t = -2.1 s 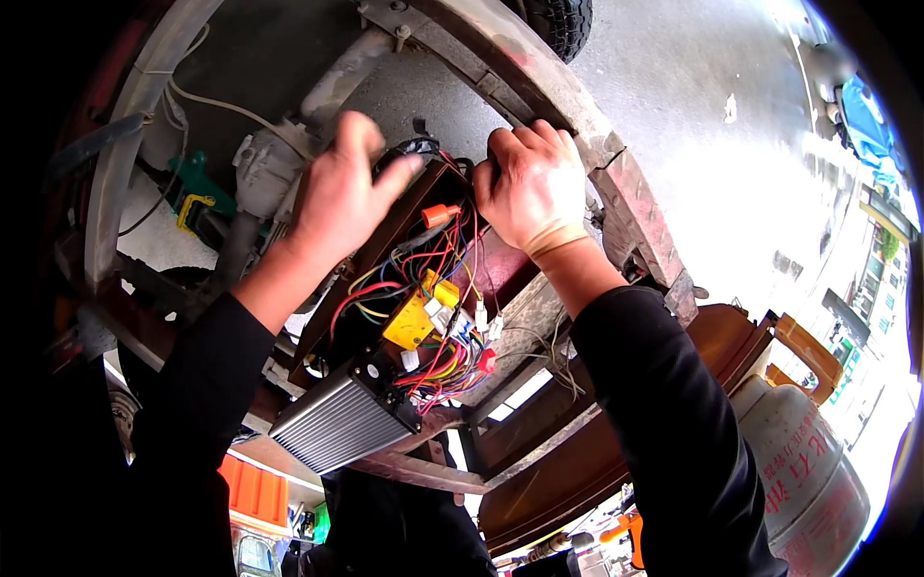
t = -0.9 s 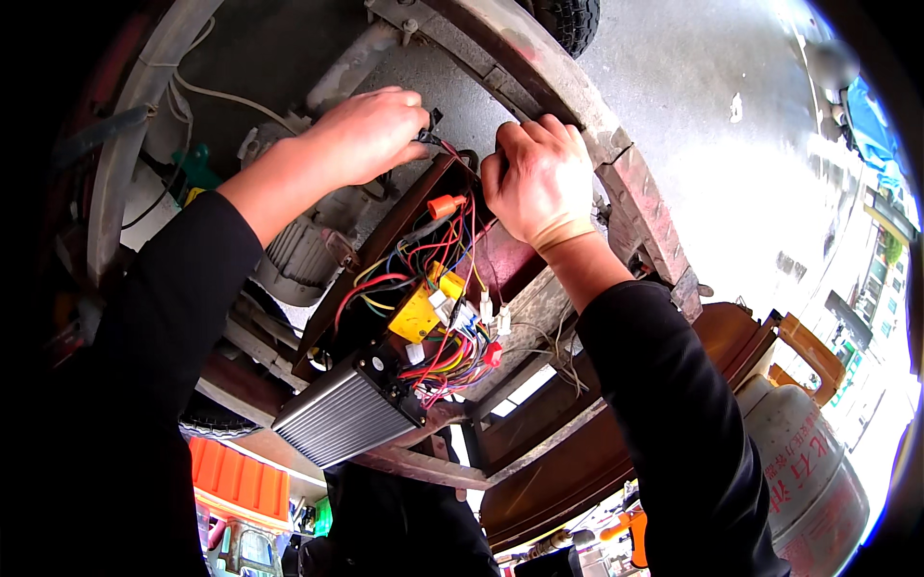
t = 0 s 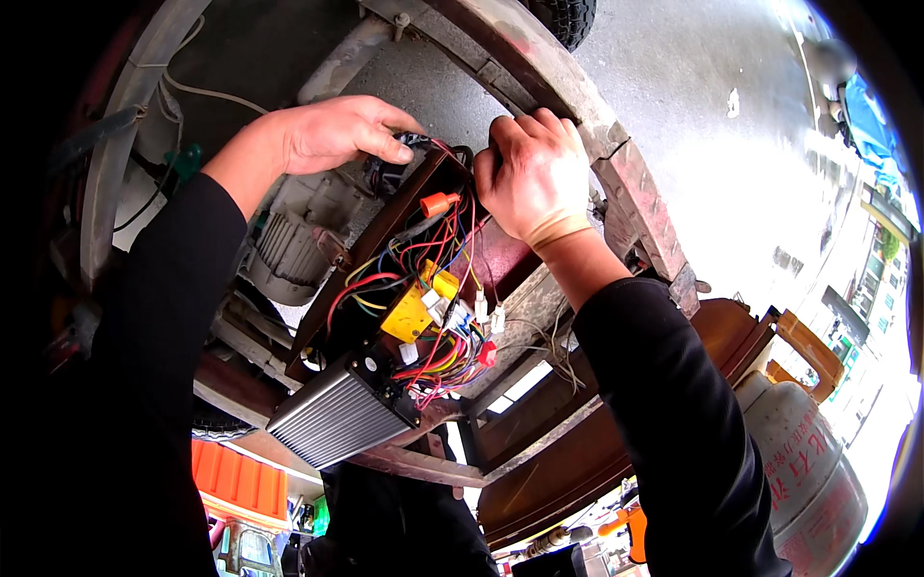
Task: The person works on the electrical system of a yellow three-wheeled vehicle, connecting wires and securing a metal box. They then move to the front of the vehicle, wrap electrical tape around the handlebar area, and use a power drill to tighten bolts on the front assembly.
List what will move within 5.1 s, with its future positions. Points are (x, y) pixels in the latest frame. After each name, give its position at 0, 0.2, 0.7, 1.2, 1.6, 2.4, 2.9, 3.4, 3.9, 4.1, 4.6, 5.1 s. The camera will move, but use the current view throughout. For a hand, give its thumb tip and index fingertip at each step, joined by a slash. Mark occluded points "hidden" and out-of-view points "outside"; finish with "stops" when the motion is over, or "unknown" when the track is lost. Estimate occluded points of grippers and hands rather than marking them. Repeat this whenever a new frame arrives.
black tape-wrapped cable harness: (407, 141) (409, 145) (402, 147) (418, 140) (405, 142) (405, 143) (430, 143) (405, 142) (398, 142) (408, 139) (400, 143) (401, 138)
left hand: (412, 153)/(427, 152) (395, 161)/(438, 141) (372, 203)/(402, 120) (398, 156)/(403, 141) (391, 136)/(380, 128) (363, 144)/(346, 117) (408, 145)/(413, 134) (408, 150)/(416, 135) (401, 138)/(417, 140) (405, 153)/(414, 131) (392, 168)/(404, 145) (321, 170)/(306, 141)

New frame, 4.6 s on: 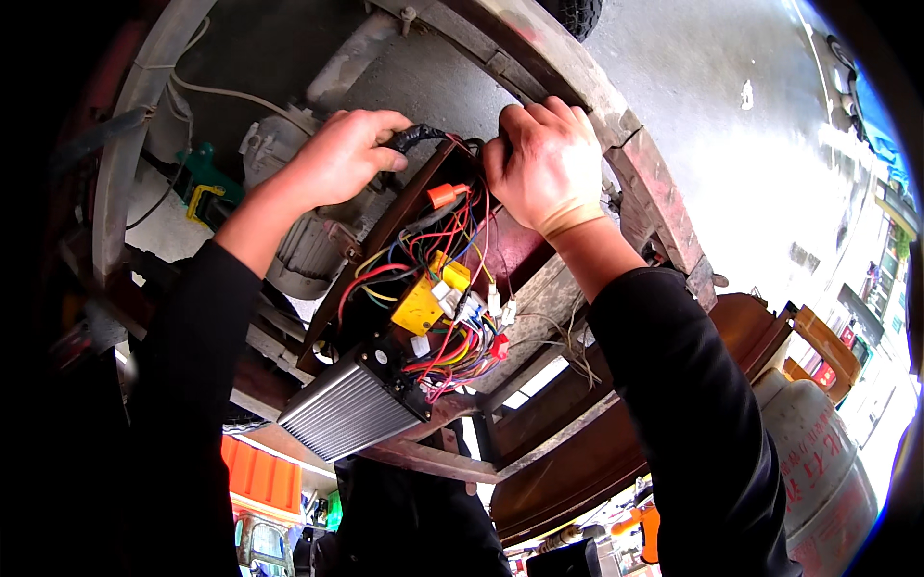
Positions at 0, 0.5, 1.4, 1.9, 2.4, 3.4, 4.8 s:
silver finned motor controller: (354, 404) (354, 404) (390, 387) (374, 359) (394, 342) (373, 307) (389, 390)
bundle of multicolored wires and connectors: (436, 297) (436, 297) (489, 321) (474, 227) (482, 216) (445, 212) (463, 177)
black tape-wrapped cable harness: (410, 136) (429, 109) stops
left hand: (403, 161)/(414, 138) (330, 163)/(315, 135) (383, 458)/(343, 374) (356, 413)/(344, 320) (392, 400)/(350, 324) (373, 343)/(338, 292) (440, 206)/(438, 159)
right hand: (496, 141)/(514, 142) (497, 136)/(515, 138) (396, 291)/(418, 267) (498, 301)/(510, 213) (515, 266)/(520, 205) (471, 274)/(498, 213) (451, 230)/(465, 208)

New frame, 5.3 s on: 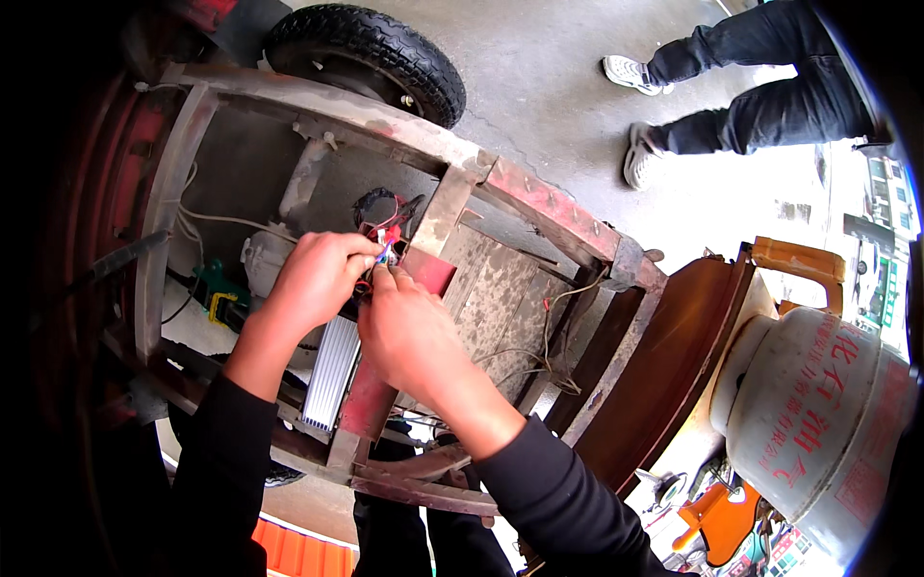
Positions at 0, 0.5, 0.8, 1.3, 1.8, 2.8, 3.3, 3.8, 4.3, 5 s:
silver finned motor controller: (331, 372) (331, 372) (331, 372) (331, 372) (338, 345) (321, 391) stops
bundle of multicolored wires and connectors: (383, 254) (380, 247) (384, 284) (360, 265) (367, 256) (382, 272) (378, 252) (379, 252) (380, 245) (387, 251)
left hand: (366, 257)/(374, 245) (354, 247)/(364, 222) (379, 249)/(390, 245) (332, 349)/(315, 319) (345, 351)/(328, 331) (369, 308)/(358, 268) (348, 285)/(353, 263) (371, 308)/(367, 271) (363, 286)/(372, 265) (370, 290)/(377, 265)
right hand: (380, 309)/(391, 273) (363, 311)/(364, 287) (405, 316)/(415, 263) (375, 296)/(373, 252) (379, 287)/(376, 250) (398, 268)/(401, 244) (379, 297)/(379, 273) (393, 311)/(386, 274) (393, 286)/(392, 281) (397, 292)/(397, 291)

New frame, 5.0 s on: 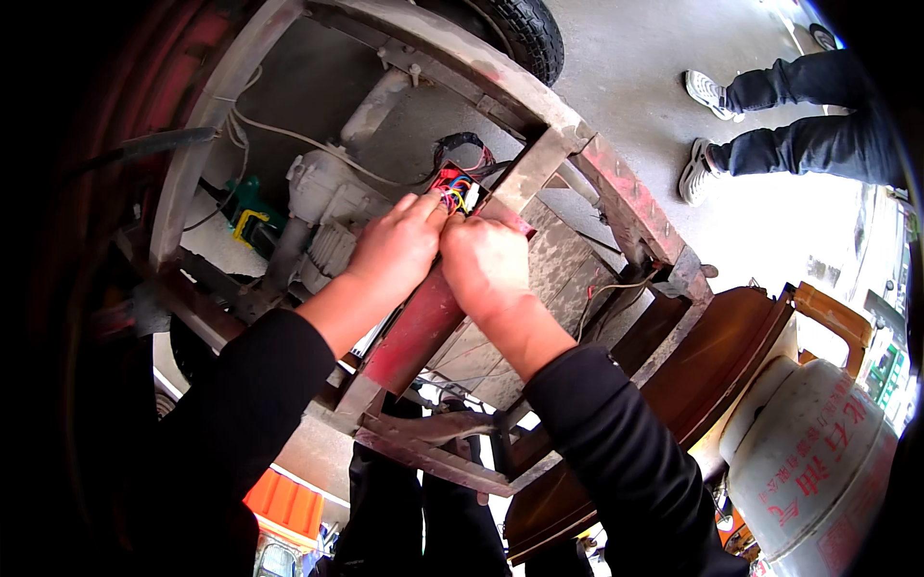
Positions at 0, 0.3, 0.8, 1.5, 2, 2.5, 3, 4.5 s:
hinged metal box lid with red inside: (426, 317) (426, 317) (450, 298) (440, 299) (432, 296) (428, 297) (433, 294) (413, 245)
left hand: (429, 230)/(441, 205) (417, 248)/(435, 215) (427, 230)/(435, 219) (437, 203)/(432, 181) (421, 241)/(407, 209) (432, 249)/(415, 193) (423, 241)/(401, 185) (359, 245)/(361, 236)
right hand: (458, 238)/(457, 237) (451, 231)/(451, 232) (444, 342)/(454, 321) (438, 346)/(457, 324) (400, 353)/(441, 321) (402, 352)/(438, 316) (403, 346)/(437, 317) (383, 306)/(387, 259)

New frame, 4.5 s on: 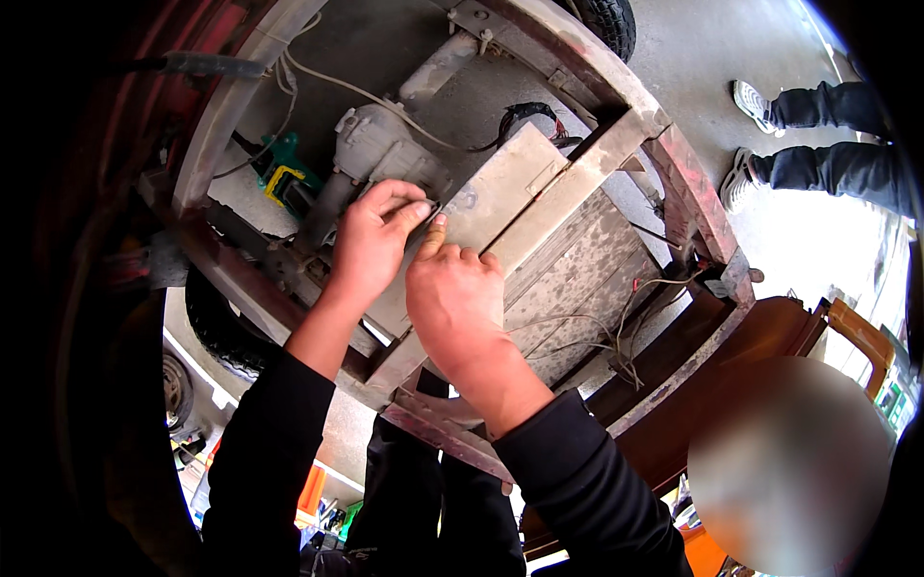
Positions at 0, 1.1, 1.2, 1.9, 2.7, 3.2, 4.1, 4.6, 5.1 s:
black tape-wrapped cable harness: (523, 111) (523, 111) (523, 111) (523, 111) (523, 111) (532, 117) (556, 112) (550, 137) (550, 137)
hinged metal box lid with red inside: (481, 209) (485, 211) (486, 211) (484, 212) (473, 220) (463, 220) stops
left hand: (418, 204)/(420, 195) (421, 201)/(408, 183) (422, 202)/(406, 181) (418, 218)/(422, 190) (422, 197)/(431, 197) (505, 126)/(511, 120) (542, 115)/(543, 115) (525, 96)/(533, 93) (463, 317)/(465, 314)
right hand: (439, 272)/(448, 223) (437, 285)/(448, 223) (438, 285)/(448, 223) (434, 286)/(445, 224) (706, 144)/(709, 142) (704, 134)/(714, 145) (701, 135)/(712, 147) (700, 132)/(711, 147) (699, 121)/(709, 136)

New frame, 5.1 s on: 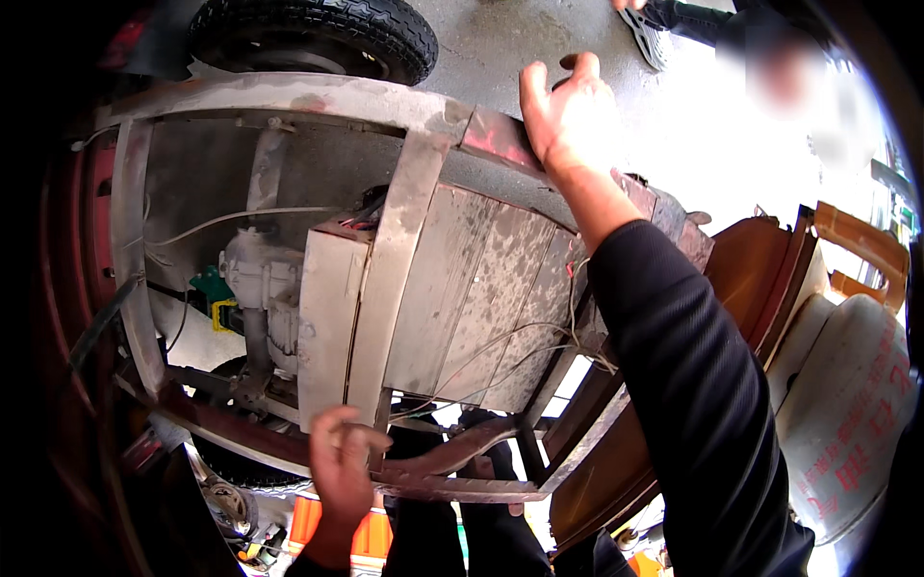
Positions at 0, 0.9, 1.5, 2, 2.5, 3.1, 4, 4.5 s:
left hand: (355, 428)/(360, 420) (508, 530)/(514, 494) (461, 519)/(441, 532) (548, 534)/(540, 528) outside outside (690, 569)/(688, 565) (728, 544)/(721, 542)
right hand: (538, 66)/(570, 72) (480, 490)/(445, 471) outside/(675, 574) (646, 573)/(646, 567) (651, 568)/(649, 565) (653, 571)/(656, 561) (606, 565)/(597, 562) (625, 541)/(619, 540)

